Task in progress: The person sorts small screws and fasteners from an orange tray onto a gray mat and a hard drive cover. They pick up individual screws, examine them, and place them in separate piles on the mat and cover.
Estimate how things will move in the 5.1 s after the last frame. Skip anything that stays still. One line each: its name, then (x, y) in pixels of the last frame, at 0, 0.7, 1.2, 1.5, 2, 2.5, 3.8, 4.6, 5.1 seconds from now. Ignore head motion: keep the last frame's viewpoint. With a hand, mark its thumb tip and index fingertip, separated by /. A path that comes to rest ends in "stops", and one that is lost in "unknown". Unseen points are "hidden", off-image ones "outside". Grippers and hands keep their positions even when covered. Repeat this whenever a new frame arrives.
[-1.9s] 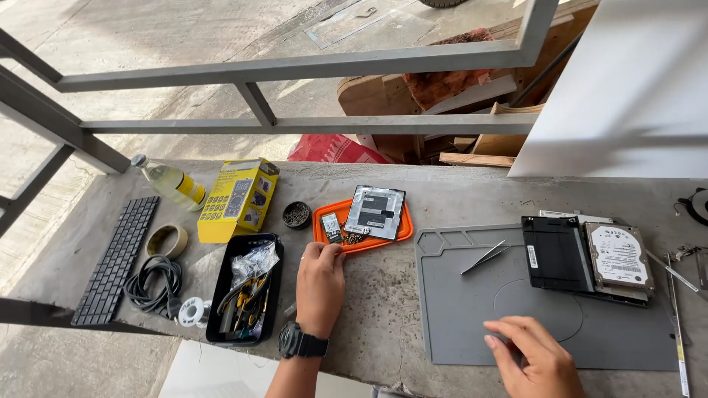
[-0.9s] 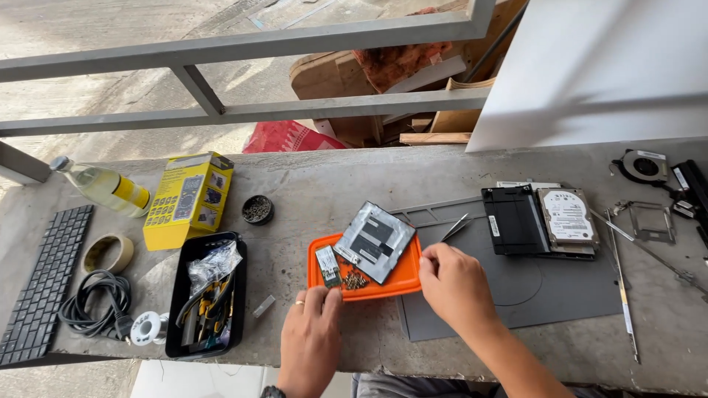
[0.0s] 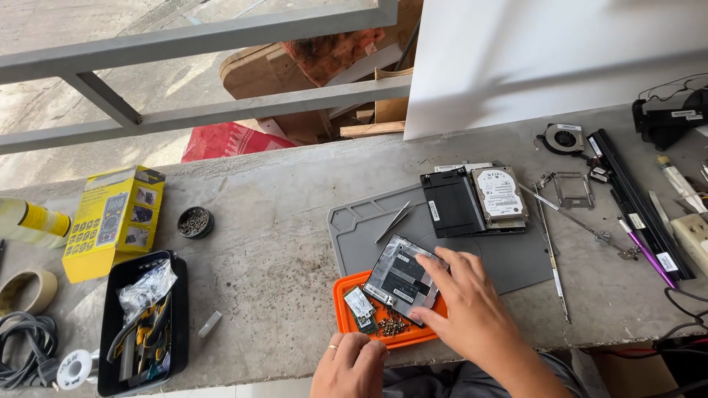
silver and black square cover plate: (406, 279) (418, 276) (421, 265) (374, 247) (277, 240) (284, 243) stops
left hand: (383, 348)/(381, 352) (364, 282)/(367, 268) (380, 265)/(371, 246) (334, 256)/(338, 245) (264, 267)/(250, 254) (285, 280)/(269, 262) (335, 312)/(336, 304) (364, 322)/(364, 319) (387, 322)/(389, 321)
right hand: (414, 315)/(421, 255) (447, 260)/(440, 247) (458, 243)/(452, 232) (431, 247)/(430, 229) (444, 289)/(440, 283) (430, 307)/(423, 298) (411, 292)/(409, 286) (416, 312)/(421, 306) (428, 309)/(428, 301)

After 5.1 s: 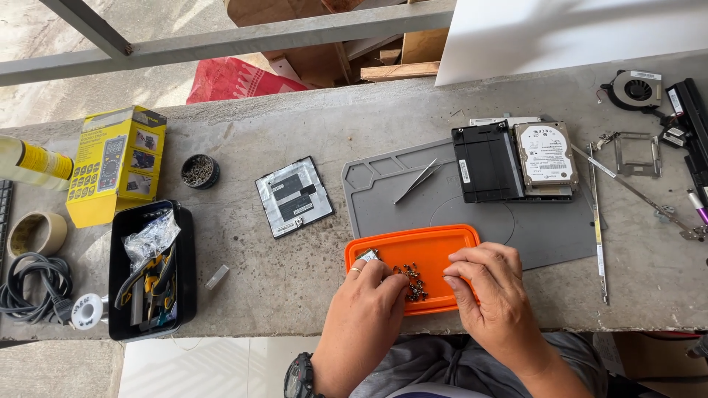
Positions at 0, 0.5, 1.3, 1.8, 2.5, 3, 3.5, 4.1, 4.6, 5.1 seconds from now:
left hand: (401, 287)/(403, 287) (403, 282)/(405, 283) (402, 284)/(404, 282) (401, 268)/(396, 283) (401, 277)/(399, 279) (392, 282)/(390, 286) (396, 279)/(391, 289) (404, 278)/(402, 288) (411, 281)/(412, 286) (416, 284)/(418, 288)
right hand: (448, 279)/(449, 270) (454, 279)/(452, 274) (457, 278)/(453, 274) (453, 279)/(451, 274) (452, 278)/(452, 274) (454, 278)/(453, 272) (454, 278)/(453, 272) (427, 284)/(421, 278) (427, 285)/(422, 281) (432, 288)/(428, 288)

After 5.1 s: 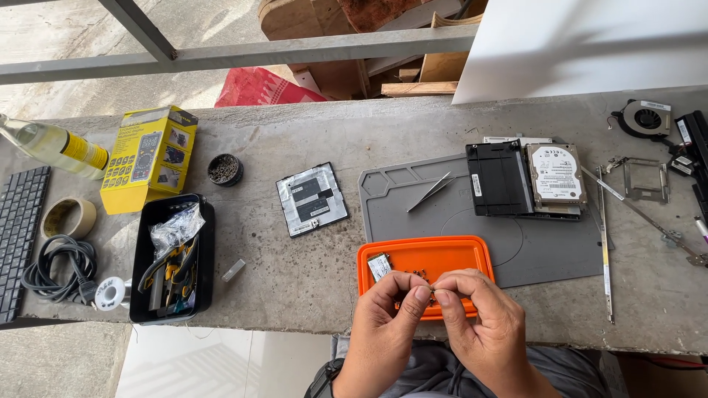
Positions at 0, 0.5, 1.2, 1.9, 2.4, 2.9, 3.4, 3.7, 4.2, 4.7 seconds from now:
small metal screw: (433, 290) (440, 290) (435, 285) (395, 220) (375, 189) stops
left hand: (427, 288)/(429, 293) (434, 291)/(436, 300) (429, 287)/(430, 296) (371, 184)/(368, 187) (377, 218)/(378, 216) (401, 288)/(402, 288) (408, 282)/(408, 286) (397, 288)/(402, 296) (402, 281)/(399, 286) (416, 270)/(413, 278)
right hand: (443, 291)/(438, 292) (450, 285)/(447, 297) (444, 283)/(441, 304) (453, 272)/(456, 277) (433, 287)/(434, 283) (434, 284)/(438, 286) (446, 284)/(445, 291) (452, 285)/(450, 289) (446, 286)/(439, 283) (441, 286)/(439, 284)

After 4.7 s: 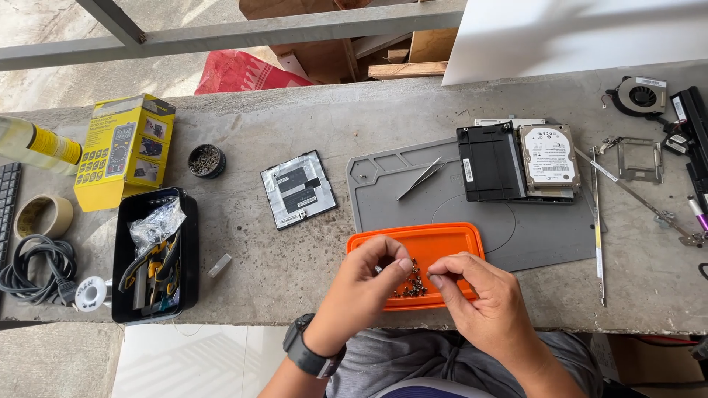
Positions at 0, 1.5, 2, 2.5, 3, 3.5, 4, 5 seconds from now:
small metal screw: (413, 262) (433, 285) (431, 279) (437, 282) (432, 281) (431, 283) (433, 285) (431, 293)
left hand: (408, 261)/(404, 269) (427, 286)/(429, 287) (425, 279)/(420, 284) (420, 285)/(410, 290) (423, 288)/(421, 275) (420, 292)/(419, 278) (422, 283)/(424, 288) (425, 292)/(427, 296)
right hand: (433, 276)/(431, 274) (443, 290)/(442, 286) (455, 283)/(448, 279) (449, 290)/(450, 278) (452, 292)/(449, 286) (445, 294)/(446, 290) (445, 296)/(445, 292) (439, 301)/(439, 297)

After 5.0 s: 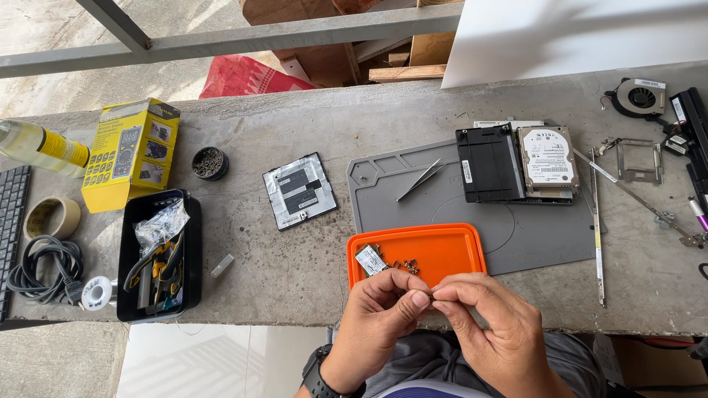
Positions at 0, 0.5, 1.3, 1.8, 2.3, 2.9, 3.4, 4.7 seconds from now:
small metal screw: (430, 294) (434, 294) (443, 289) (440, 287) (423, 261) hidden hidden hidden
left hand: (424, 293)/(426, 297) (428, 293)/(428, 295) (436, 285)/(437, 289) (435, 284)/(437, 287) (419, 262)/(418, 267) (359, 167)/(369, 170) (356, 224)/(366, 215) (397, 272)/(402, 271)
right hand: (438, 302)/(437, 298) (440, 300)/(443, 296) (460, 281)/(453, 308) (449, 278)/(450, 305) (441, 268)/(440, 301) (457, 261)/(454, 284) (462, 265)/(459, 258) (434, 265)/(433, 267)

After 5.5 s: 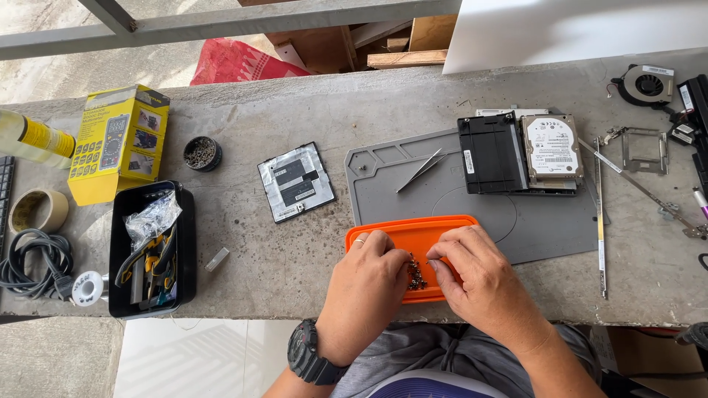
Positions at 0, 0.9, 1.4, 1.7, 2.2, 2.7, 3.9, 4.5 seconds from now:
small metal screw: hidden (413, 263) (417, 265) (419, 263) (422, 265) (430, 270) (419, 261) (357, 168)
left hand: (403, 264)/(399, 274) (410, 264)/(410, 270) (408, 265)/(405, 280) (410, 264)/(410, 273) (415, 266)/(414, 271) (426, 272)/(425, 278) (416, 261)/(418, 273) (345, 165)/(348, 168)
right hand: (438, 259)/(434, 259) (448, 269)/(441, 272) (429, 271)/(428, 273) (427, 268)/(429, 272) (430, 269)/(431, 274) (441, 265)/(442, 278) (426, 266)/(440, 287) (441, 260)/(448, 276)

